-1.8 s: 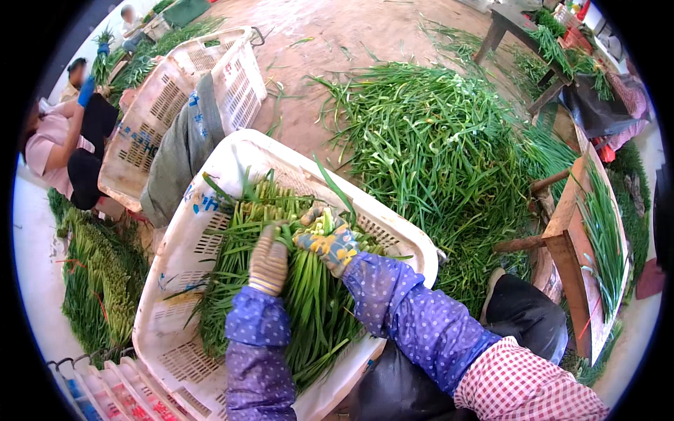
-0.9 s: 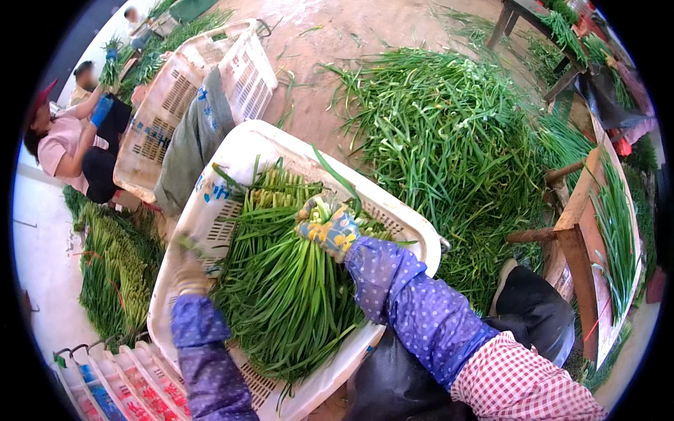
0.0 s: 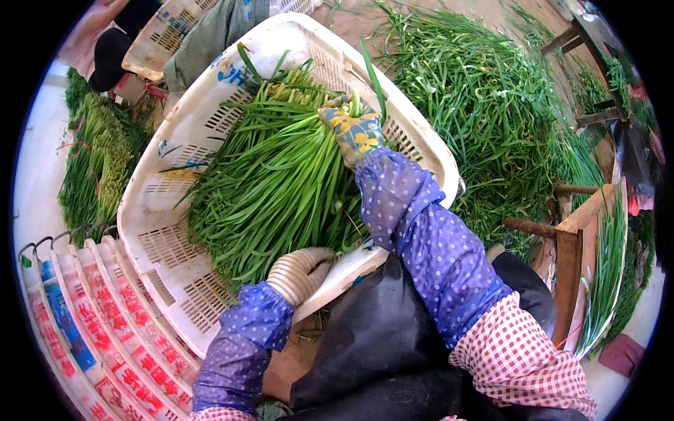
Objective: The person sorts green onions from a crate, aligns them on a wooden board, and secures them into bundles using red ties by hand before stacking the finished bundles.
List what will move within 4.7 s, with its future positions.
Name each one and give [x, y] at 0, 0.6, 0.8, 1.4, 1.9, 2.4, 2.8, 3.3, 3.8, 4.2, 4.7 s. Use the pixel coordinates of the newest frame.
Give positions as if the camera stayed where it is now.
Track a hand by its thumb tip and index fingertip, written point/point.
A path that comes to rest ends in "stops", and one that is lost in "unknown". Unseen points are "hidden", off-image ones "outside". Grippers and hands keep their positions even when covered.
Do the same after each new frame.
bunch of green onions: [295, 184] [298, 178] [293, 186] [313, 177] [315, 182] [320, 193] [285, 297] [625, 174] [651, 282] [552, 308] [525, 239]
left hand: [329, 266]/[332, 255] [311, 280]/[309, 274] [240, 234]/[238, 221] [297, 139]/[296, 131] [310, 136]/[310, 126] [338, 192]/[306, 143] [328, 217]/[344, 177] [307, 188]/[326, 159] [611, 285]/[586, 288] [440, 367]/[476, 291] [494, 283]/[513, 230]
right hand: [320, 110]/[327, 103] [357, 113]/[354, 101] [316, 120]/[322, 113] [315, 122]/[322, 113] [312, 122]/[316, 113] [303, 141]/[310, 124] [285, 312]/[278, 295] unknown

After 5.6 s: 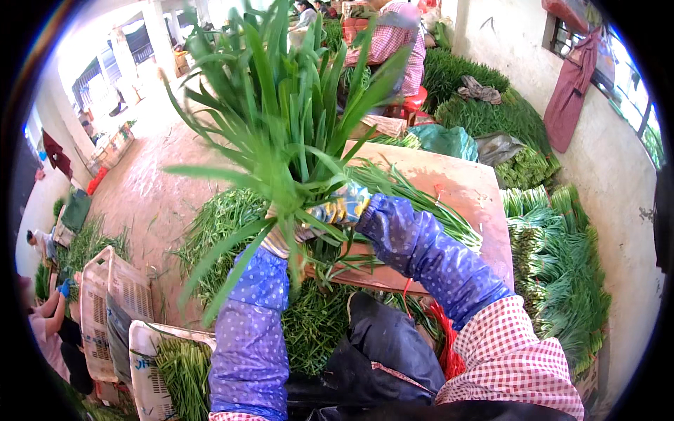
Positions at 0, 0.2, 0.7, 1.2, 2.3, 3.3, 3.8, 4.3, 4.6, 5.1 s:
bunch of green onions: [286, 158] [257, 172] [190, 247] [244, 369] [281, 416] [291, 414] [288, 408] [292, 405] [303, 405] [308, 406]
left hand: [320, 222]/[319, 187] [250, 223]/[280, 200] [237, 318]/[216, 280] [226, 354]/[265, 344] outside outside outside outside outside outside/[322, 420]
right hand: [286, 203]/[279, 146] [262, 216]/[249, 167] [177, 294]/[175, 250] [248, 393]/[224, 396] [284, 338]/[276, 337] [302, 370]/[288, 367] [321, 384]/[312, 372] [287, 299]/[289, 301] [295, 385]/[277, 360] [293, 370]/[284, 363]

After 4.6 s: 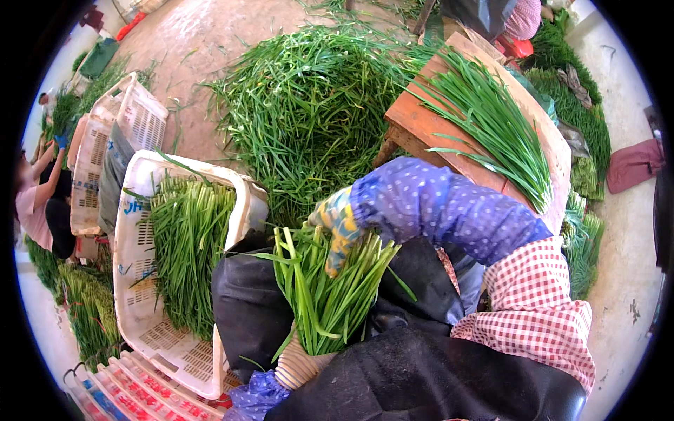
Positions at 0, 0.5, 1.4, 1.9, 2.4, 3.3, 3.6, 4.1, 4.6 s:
bunch of green onions: [326, 293] [331, 294] [338, 284] [366, 291] [358, 296] [327, 302] [289, 300] [275, 302] [290, 297]
left hand: [336, 336]/[342, 319] [342, 338]/[339, 317] [341, 319]/[346, 297] [344, 334]/[355, 316] [321, 330]/[336, 315] [339, 353]/[337, 321] [304, 372]/[297, 335] [297, 374]/[289, 340] [310, 364]/[301, 330]
right hand: [333, 265]/[313, 227] [325, 244]/[313, 233] [329, 168]/[321, 167] [325, 282]/[310, 274] [319, 215]/[293, 209] [303, 199]/[283, 194] [413, 169]/[401, 161] [356, 221]/[358, 212] [356, 266]/[339, 250]

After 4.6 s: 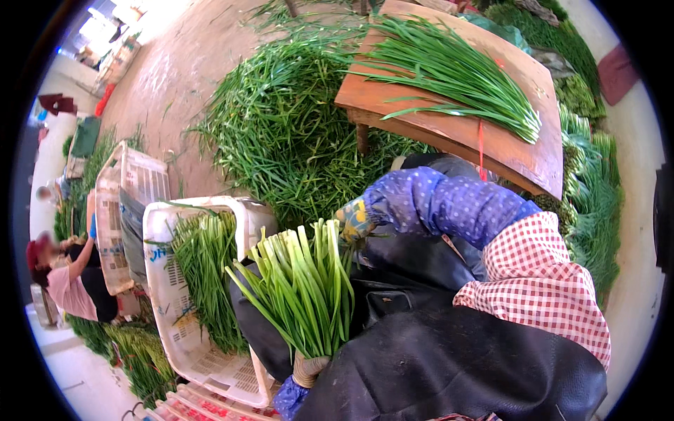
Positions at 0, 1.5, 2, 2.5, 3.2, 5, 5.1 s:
bunch of green onions: [303, 293] [323, 287] [326, 285] [323, 289] [292, 298] hidden hidden
left hand: [334, 352]/[322, 322] [348, 326]/[347, 306] [353, 326]/[350, 310] [355, 337]/[345, 311] [317, 365]/[314, 333] unknown
right hand: [348, 248]/[333, 238] [327, 246]/[314, 226] [316, 236]/[315, 235] [332, 257]/[327, 243] [365, 198]/[354, 184] [355, 216]/[335, 201] [356, 229]/[335, 215]

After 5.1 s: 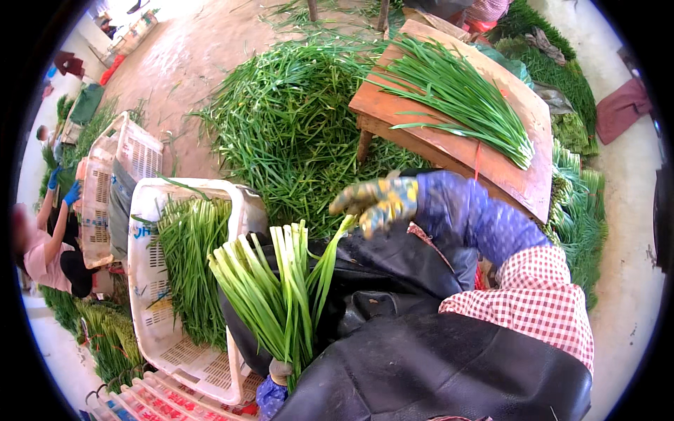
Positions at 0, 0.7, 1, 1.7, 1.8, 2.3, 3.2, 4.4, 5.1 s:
bunch of green onions: hidden hidden hidden [332, 275] [336, 272] [321, 265] [343, 274] [250, 202] [230, 93]
right hand: [356, 226]/[335, 212] [369, 200]/[356, 192] [327, 214]/[302, 218] [367, 172]/[314, 184] [369, 173]/[310, 187] [322, 172]/[295, 190] [360, 190]/[367, 171] [276, 232]/[239, 274] [347, 219]/[348, 112]

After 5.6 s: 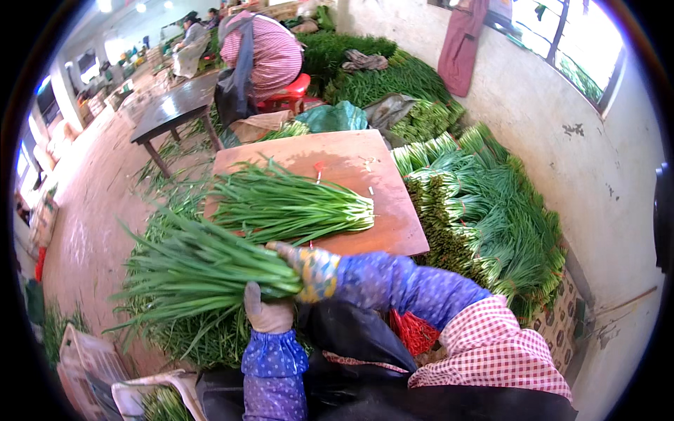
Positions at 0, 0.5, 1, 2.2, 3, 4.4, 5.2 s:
bunch of green onions: [211, 272] [292, 198] [304, 199] [300, 200] [298, 199] [295, 201] [281, 196]
left hand: [242, 284]/[253, 253] [149, 178]/[129, 178] [333, 235]/[333, 182] [335, 234]/[334, 182] [334, 235]/[331, 187] [333, 234]/[329, 181] [320, 226]/[323, 177]
right hand: [285, 293]/[263, 250] [361, 217]/[344, 183] [355, 222]/[339, 186] [468, 214]/[467, 213] [362, 195]/[359, 194] [366, 196]/[372, 194] [344, 227]/[336, 188]

